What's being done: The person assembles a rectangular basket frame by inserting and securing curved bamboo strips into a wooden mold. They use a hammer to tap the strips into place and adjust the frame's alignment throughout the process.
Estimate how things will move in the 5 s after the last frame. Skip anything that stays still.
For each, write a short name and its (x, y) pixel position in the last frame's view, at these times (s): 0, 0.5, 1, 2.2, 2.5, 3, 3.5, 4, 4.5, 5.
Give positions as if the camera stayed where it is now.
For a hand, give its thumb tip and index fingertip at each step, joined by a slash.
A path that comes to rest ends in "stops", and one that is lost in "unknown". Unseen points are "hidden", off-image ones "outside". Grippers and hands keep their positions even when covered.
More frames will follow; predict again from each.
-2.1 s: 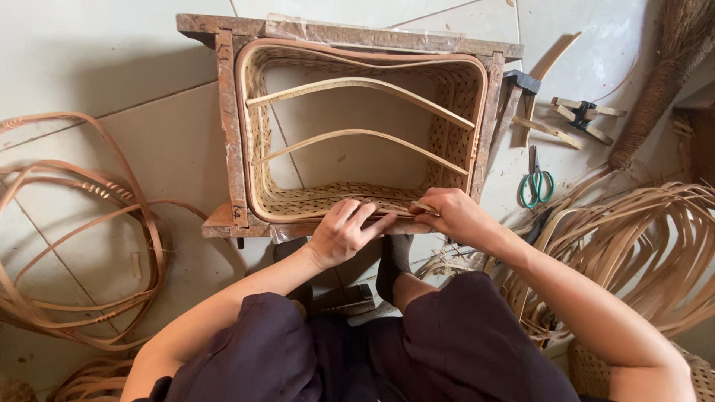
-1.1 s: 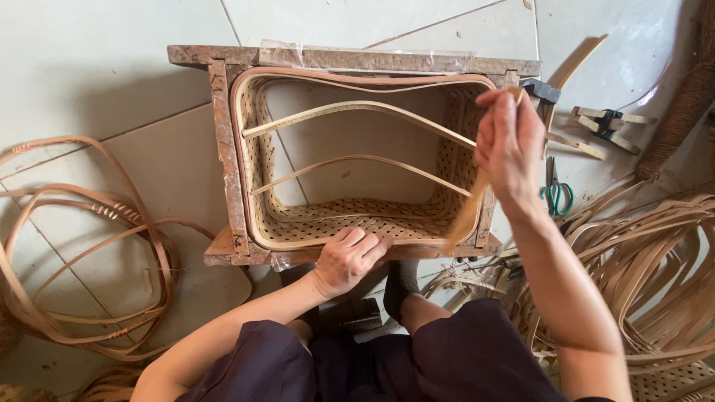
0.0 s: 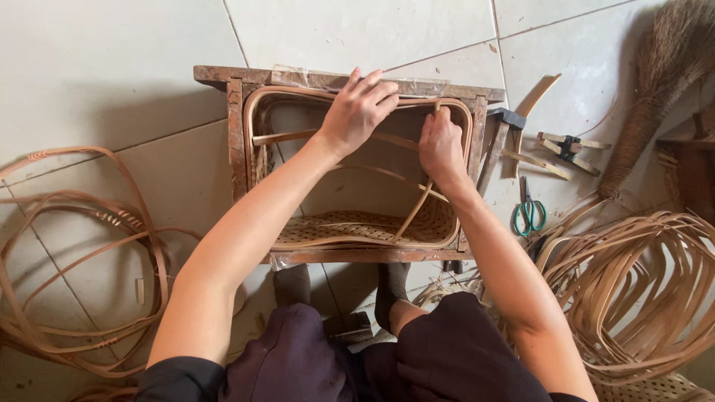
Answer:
wooden mold holding woven basket: (355, 168) (355, 166) (355, 163) (349, 175) (357, 168) (364, 161) (367, 158) (363, 159) (361, 160) (353, 172)
yellowish bamboo strip: (538, 163) (538, 163) (538, 163) (538, 163) (548, 176) (481, 195) (393, 195) (400, 196) (391, 193) (389, 195)
left hand: (387, 103)/(395, 97) (388, 109)/(393, 99) (392, 107)/(392, 100) (357, 269)/(348, 240) (353, 264)/(352, 235) (356, 259)/(354, 236) (359, 263)/(355, 240) (364, 102)/(371, 92) (366, 98)/(371, 94) (315, 99)/(314, 98)
right hand: (429, 116)/(435, 122) (417, 118)/(425, 121) (425, 119)/(433, 122) (515, 145)/(517, 137) (511, 170)/(511, 159) (518, 109)/(503, 109) (409, 114)/(403, 123) (400, 123)/(408, 124) (381, 125)/(388, 123) (516, 152)/(527, 150)

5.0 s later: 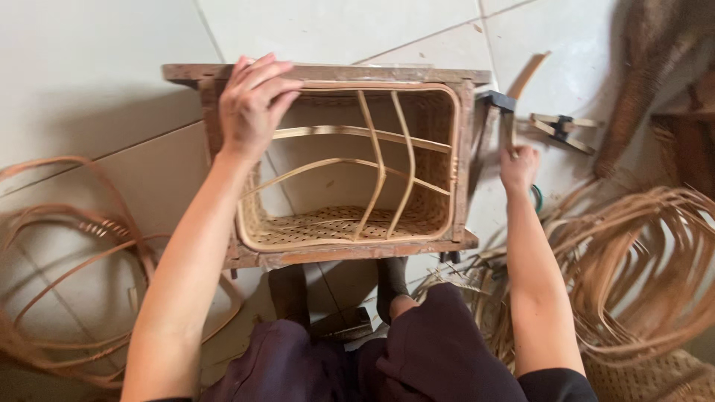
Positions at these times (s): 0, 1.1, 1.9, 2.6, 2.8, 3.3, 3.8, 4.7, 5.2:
wooden mold holding woven basket: (341, 163) (360, 139) (354, 144) (335, 170) (341, 168) (347, 170) (353, 189) (350, 170) (320, 177)
wide curved bamboo strip: (512, 98) (366, 166) (366, 181) (348, 183) stops
left hand: (296, 89)/(295, 89) (329, 75)/(333, 74) (329, 84)/(331, 77) (226, 107)/(135, 48) (231, 104)/(137, 40) (232, 110)/(188, 61) (230, 164)/(174, 119) (235, 112)/(189, 68) (241, 110)/(244, 95)
right hand: (508, 133)/(519, 130) (366, 75)/(351, 90) (341, 105)/(344, 99) (469, 157)/(460, 145) (460, 139)/(448, 132) (481, 132)/(452, 142) (501, 176)/(471, 188) (478, 129)/(459, 126) (534, 244)/(509, 253)

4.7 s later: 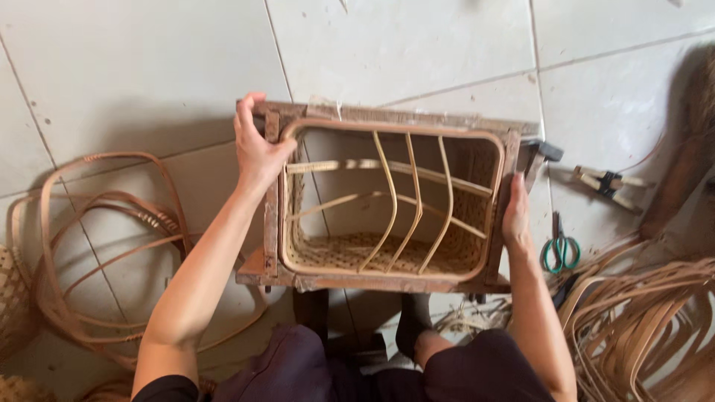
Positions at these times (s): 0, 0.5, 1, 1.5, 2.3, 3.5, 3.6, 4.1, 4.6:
wooden mold holding woven basket: (389, 201) (360, 206) (348, 190) (347, 188) (362, 200) (372, 205) (372, 202) (395, 190) (397, 188)
brownish bamboo strip: hidden hidden hidden hidden hidden (485, 259) (473, 254) (366, 213) (355, 205)
short bamboo offcut: hidden (538, 318) (546, 320) (548, 322) (536, 286) stops
left hand: (292, 136)/(259, 95) (299, 137)/(305, 125) (283, 126)/(281, 118) (280, 124)/(281, 115) (296, 135)/(292, 125) (307, 131)/(302, 127) (306, 126)/(304, 121) (328, 118)/(328, 115) (333, 115)/(333, 113)
right hand: (521, 177)/(501, 170) (567, 301)/(539, 305) (499, 311)/(505, 306) (498, 317)/(503, 311) (585, 266)/(598, 265) (493, 256)/(494, 247) (524, 234)/(518, 227) (377, 132)/(365, 135) (365, 128)/(358, 139)

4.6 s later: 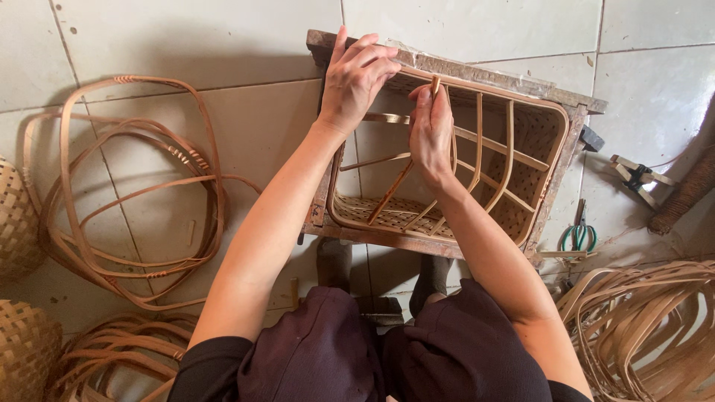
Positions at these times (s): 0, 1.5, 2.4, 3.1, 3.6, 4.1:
wooden mold holding woven basket: (445, 156) (428, 165) (440, 155) stops
hammer with wooden handle: (591, 138) (583, 165) (425, 73) (458, 83) (403, 81) (460, 93)
left hand: (390, 72)/(393, 69) (341, 84)/(309, 60) (351, 89)/(326, 64) (351, 88)/(328, 63) (349, 87)/(327, 62) (351, 85)/(316, 59)
right hand: (426, 88)/(414, 100) (553, 171)/(570, 165) (433, 112)/(434, 66) (459, 121)/(468, 78) (411, 108)/(412, 61) (455, 123)/(463, 82)

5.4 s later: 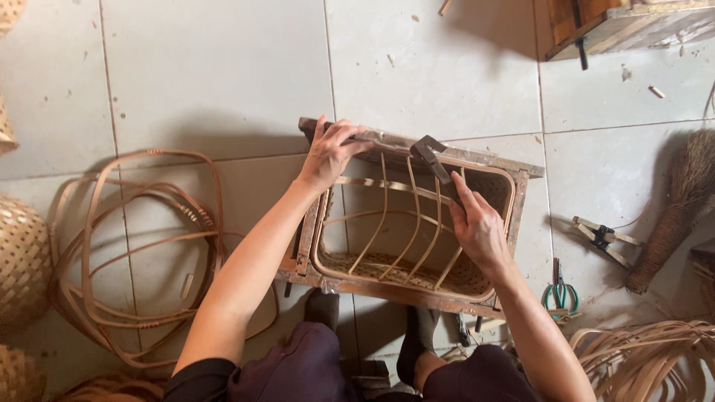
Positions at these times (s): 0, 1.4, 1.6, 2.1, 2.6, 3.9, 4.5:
hammer with wooden handle: (442, 174) (597, 257) (606, 304) (529, 350) (464, 332) (330, 248) (375, 164)
left hand: (354, 147)/(369, 148) (347, 153)/(360, 151) (315, 188)/(308, 158) (311, 258)/(302, 219) (316, 255)/(304, 218) (288, 217)/(312, 212) (323, 240)/(310, 210)
right hand: (451, 205)/(457, 172) (533, 267)/(553, 244) (529, 307)/(548, 285) (504, 371)/(518, 350) (469, 353)/(465, 327) (377, 258)/(363, 230) (422, 178)/(422, 150)

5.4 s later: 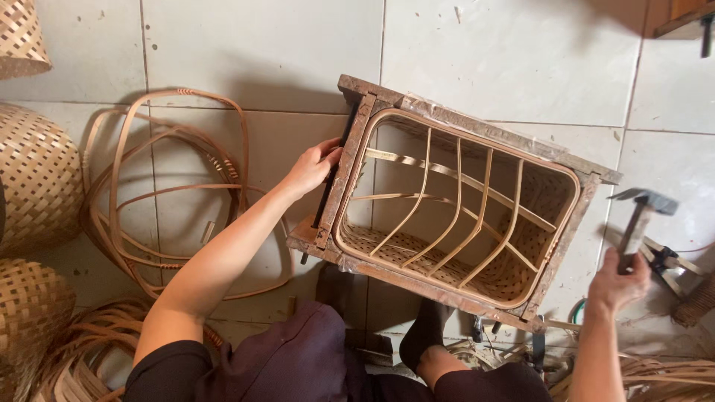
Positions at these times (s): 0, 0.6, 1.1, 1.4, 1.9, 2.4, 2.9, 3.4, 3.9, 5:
wooden mold holding woven basket: (449, 207) (439, 215) (488, 186) (452, 194) (442, 217) (452, 209) (450, 208) (455, 205) (463, 198) (463, 190)
hammer with wooden handle: (633, 232) (632, 227) (632, 227) (632, 227) (632, 227) (619, 226) (625, 313) (529, 232) (442, 218) hidden
left hand: (338, 152)/(340, 140) (328, 179)/(332, 161) (315, 162)/(314, 148) (316, 166)/(318, 156) (319, 174)/(327, 168) (357, 180)/(332, 143) (358, 180)/(332, 141) (358, 177)/(334, 140) (357, 169)/(340, 138) (352, 148)/(341, 125)
right hand: (610, 250)/(627, 252) (547, 248)/(539, 243) (606, 270)/(612, 261) (587, 260)/(603, 248) (561, 261)/(577, 233) (606, 247)/(618, 243) outside/(690, 394) (479, 288)/(488, 300) (420, 252)/(428, 267) unknown

